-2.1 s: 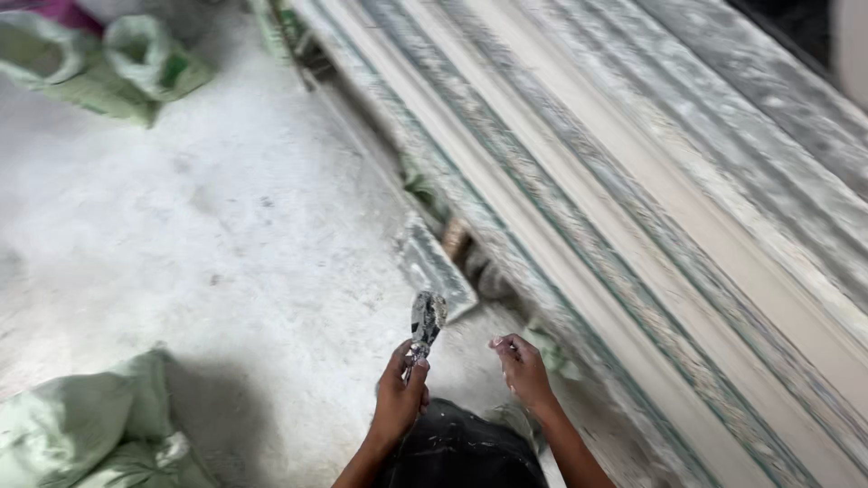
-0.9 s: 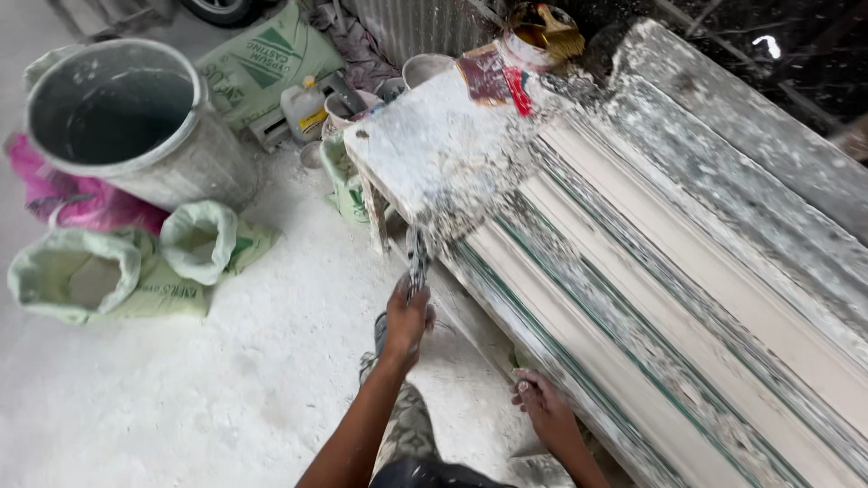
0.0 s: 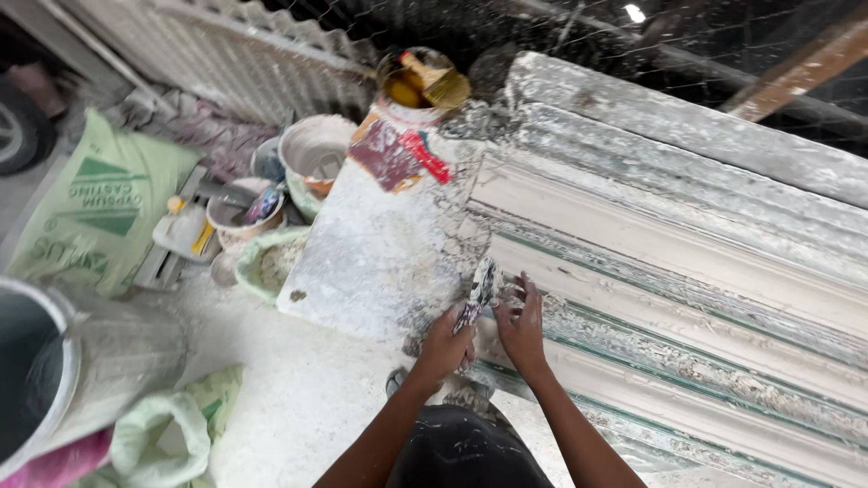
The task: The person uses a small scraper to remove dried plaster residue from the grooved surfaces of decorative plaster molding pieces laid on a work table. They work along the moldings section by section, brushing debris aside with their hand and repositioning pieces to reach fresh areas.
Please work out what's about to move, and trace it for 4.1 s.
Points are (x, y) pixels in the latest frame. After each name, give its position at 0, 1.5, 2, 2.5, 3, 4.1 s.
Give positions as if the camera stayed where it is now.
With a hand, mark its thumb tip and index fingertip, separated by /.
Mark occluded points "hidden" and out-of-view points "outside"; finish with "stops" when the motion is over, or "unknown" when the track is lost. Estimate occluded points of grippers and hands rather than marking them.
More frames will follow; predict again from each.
small plaster-crusted metal scraper: (476, 297) (413, 289) (532, 280) (564, 223) (501, 198) (490, 193)
left hand: (474, 328)/(479, 310) (417, 318)/(412, 298) (528, 275)/(527, 272) (540, 222)/(538, 200) (482, 204)/(482, 206) (499, 204)/(496, 202)
right hand: (495, 303)/(522, 275) (476, 282)/(484, 285) (549, 294)/(541, 260) (572, 238)/(570, 223) (514, 209)/(505, 206) (505, 191)/(501, 207)

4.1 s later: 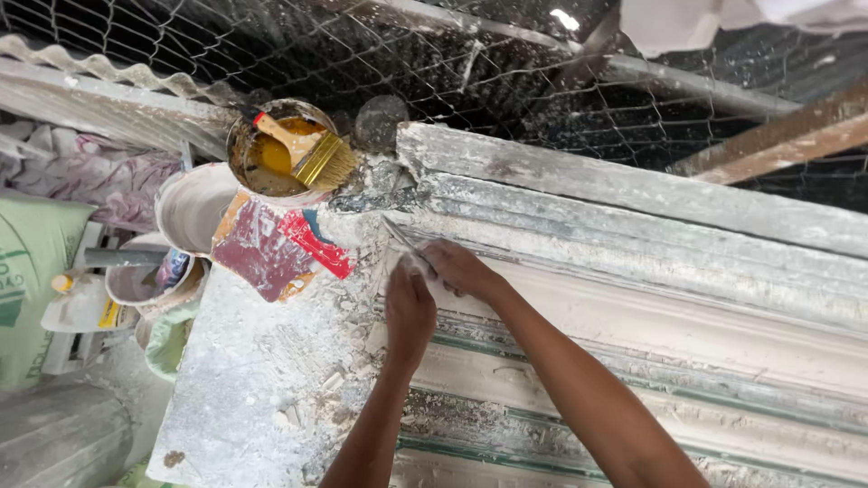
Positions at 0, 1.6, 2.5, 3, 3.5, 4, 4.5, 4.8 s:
small plaster-crusted metal scraper: (411, 249) (595, 295) (739, 319) (572, 260) (623, 295) (867, 355) (723, 302) (857, 319)
left hand: (418, 274)/(417, 264) (567, 299)/(568, 299) (719, 313)/(708, 313) (567, 266)/(555, 254) (593, 293)/(620, 290) (854, 355)/(843, 357) (714, 297)/(704, 291) (842, 319)/(833, 312)
right hand: (426, 249)/(429, 260) (665, 381)/(698, 372) (651, 376)/(676, 367) (753, 387)/(775, 375) (756, 394)/(778, 384) (769, 407)/(790, 393) (756, 396)/(776, 383) (809, 418)/(832, 395)

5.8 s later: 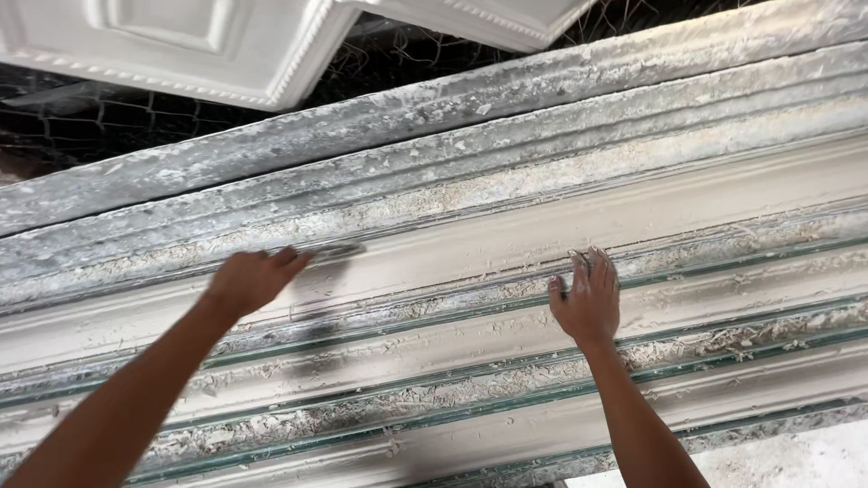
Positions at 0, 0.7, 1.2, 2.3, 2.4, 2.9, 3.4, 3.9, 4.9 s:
small plaster-crusted metal scraper: (320, 253) (476, 210) (622, 180) (554, 190) (499, 197) (714, 151) (750, 169) (712, 165) (803, 151)
left hand: (289, 266)/(320, 246) (463, 216)/(456, 201) (591, 188)/(595, 178) (545, 193)/(532, 188) (492, 201)/(480, 191) (691, 158)/(683, 154) (727, 174)/(706, 178) (696, 180)/(712, 167) (761, 167)/(772, 152)
right hand: (558, 279)/(579, 258) (586, 300)/(586, 282) (734, 256)/(743, 238) (733, 249)/(739, 234) (726, 249)/(732, 236) (769, 245)/(773, 218) outside outside outside

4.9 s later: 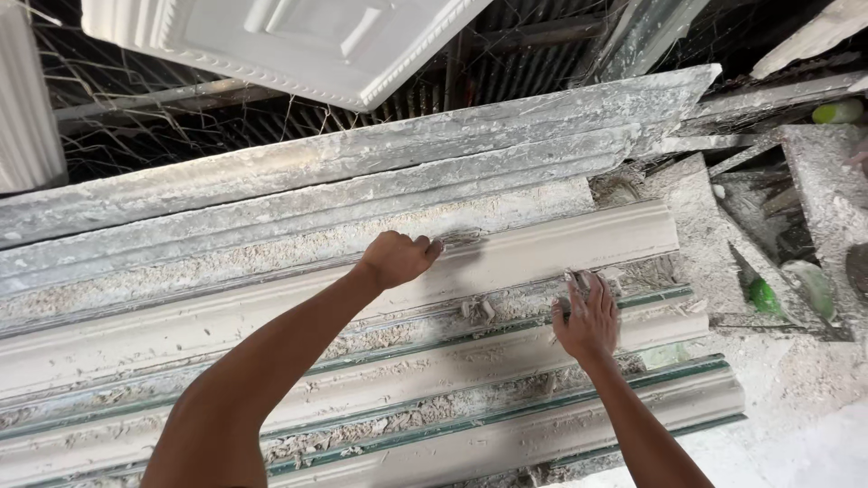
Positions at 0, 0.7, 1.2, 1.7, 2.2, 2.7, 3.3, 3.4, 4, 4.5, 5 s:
small plaster-crusted metal scraper: (449, 244) (464, 245) (476, 241) (410, 239) (431, 237) (435, 238) (484, 300) (491, 313) (484, 345) (479, 384) (412, 433)
left hand: (411, 259)/(423, 244) (426, 260)/(439, 242) (439, 254)/(449, 239) (393, 244)/(386, 245) (414, 244)/(402, 251) (416, 243)/(412, 245) (479, 320)/(476, 294) (487, 331)/(483, 308) (485, 372)/(468, 351) (484, 409)/(466, 389) (425, 465)/(399, 444)
right hand: (558, 303)/(573, 280) (561, 306)/(575, 280) (570, 305)/(578, 281) (572, 308)/(580, 287) (572, 304)/(580, 283) (566, 310)/(575, 287) (566, 304)/(569, 287) (561, 302)/(567, 283) (664, 240)/(666, 239) (676, 242)/(698, 223) (511, 298)/(515, 297)

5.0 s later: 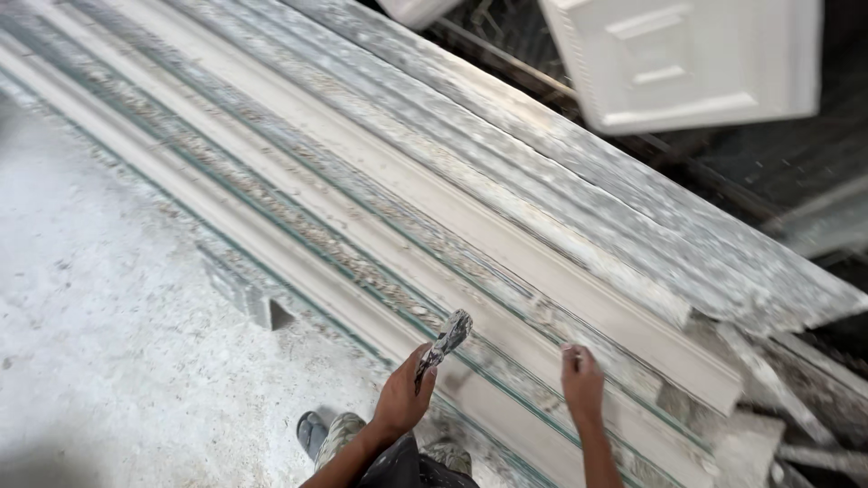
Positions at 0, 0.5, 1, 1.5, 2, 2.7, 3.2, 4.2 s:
small plaster-crusted metal scraper: (442, 344) (214, 339) (95, 295) (29, 136) (102, 43) (90, 25) (90, 34) (76, 17)
left hand: (433, 370)/(426, 344) (204, 370)/(198, 349) (104, 314)/(100, 313) (41, 149)/(45, 154) (51, 31)/(61, 21) (90, 43)/(95, 44) (75, 28)/(81, 26) (60, 19)/(75, 34)
right hand: (567, 347)/(568, 353) (311, 314)/(309, 327) (163, 270)/(169, 281) (23, 162)/(43, 134) (94, 54)/(119, 49) (81, 26)/(98, 32) (83, 35)/(92, 44) (52, 58)/(70, 45)

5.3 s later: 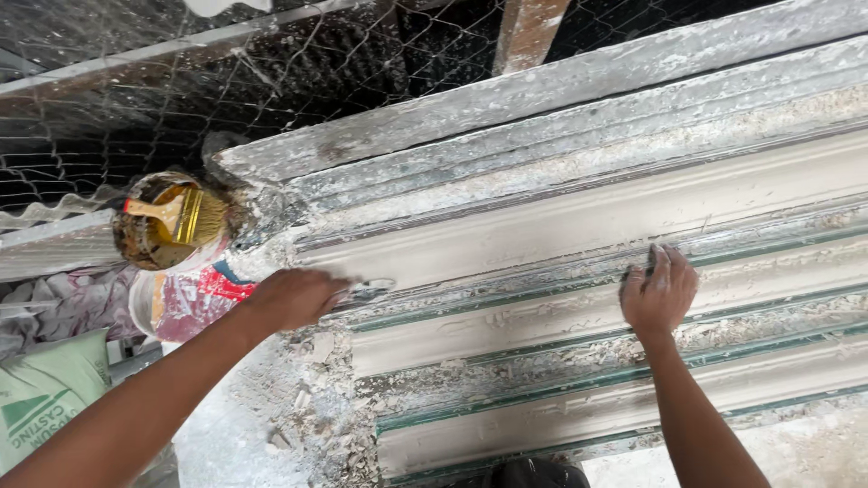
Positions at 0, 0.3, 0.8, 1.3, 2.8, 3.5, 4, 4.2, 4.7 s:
small plaster-crusted metal scraper: (355, 291) (453, 266) (286, 316) (364, 301) (617, 255) (635, 239) (656, 244) (743, 225) (364, 281)
left hand: (343, 299)/(357, 286) (444, 269)/(453, 258) (243, 337)/(271, 316) (326, 321)/(357, 306) (590, 262)/(587, 263) (614, 242)/(613, 238) (638, 259)/(624, 258) (708, 224)/(699, 229) (357, 291)/(355, 271)
right hand: (638, 269)/(657, 247) (640, 264)/(660, 243) (637, 263)/(661, 243) (636, 261)/(662, 239) (636, 269)/(650, 252) (751, 235)/(764, 218) (749, 242)/(762, 226) (756, 239)/(764, 224) (742, 241)/(747, 231)

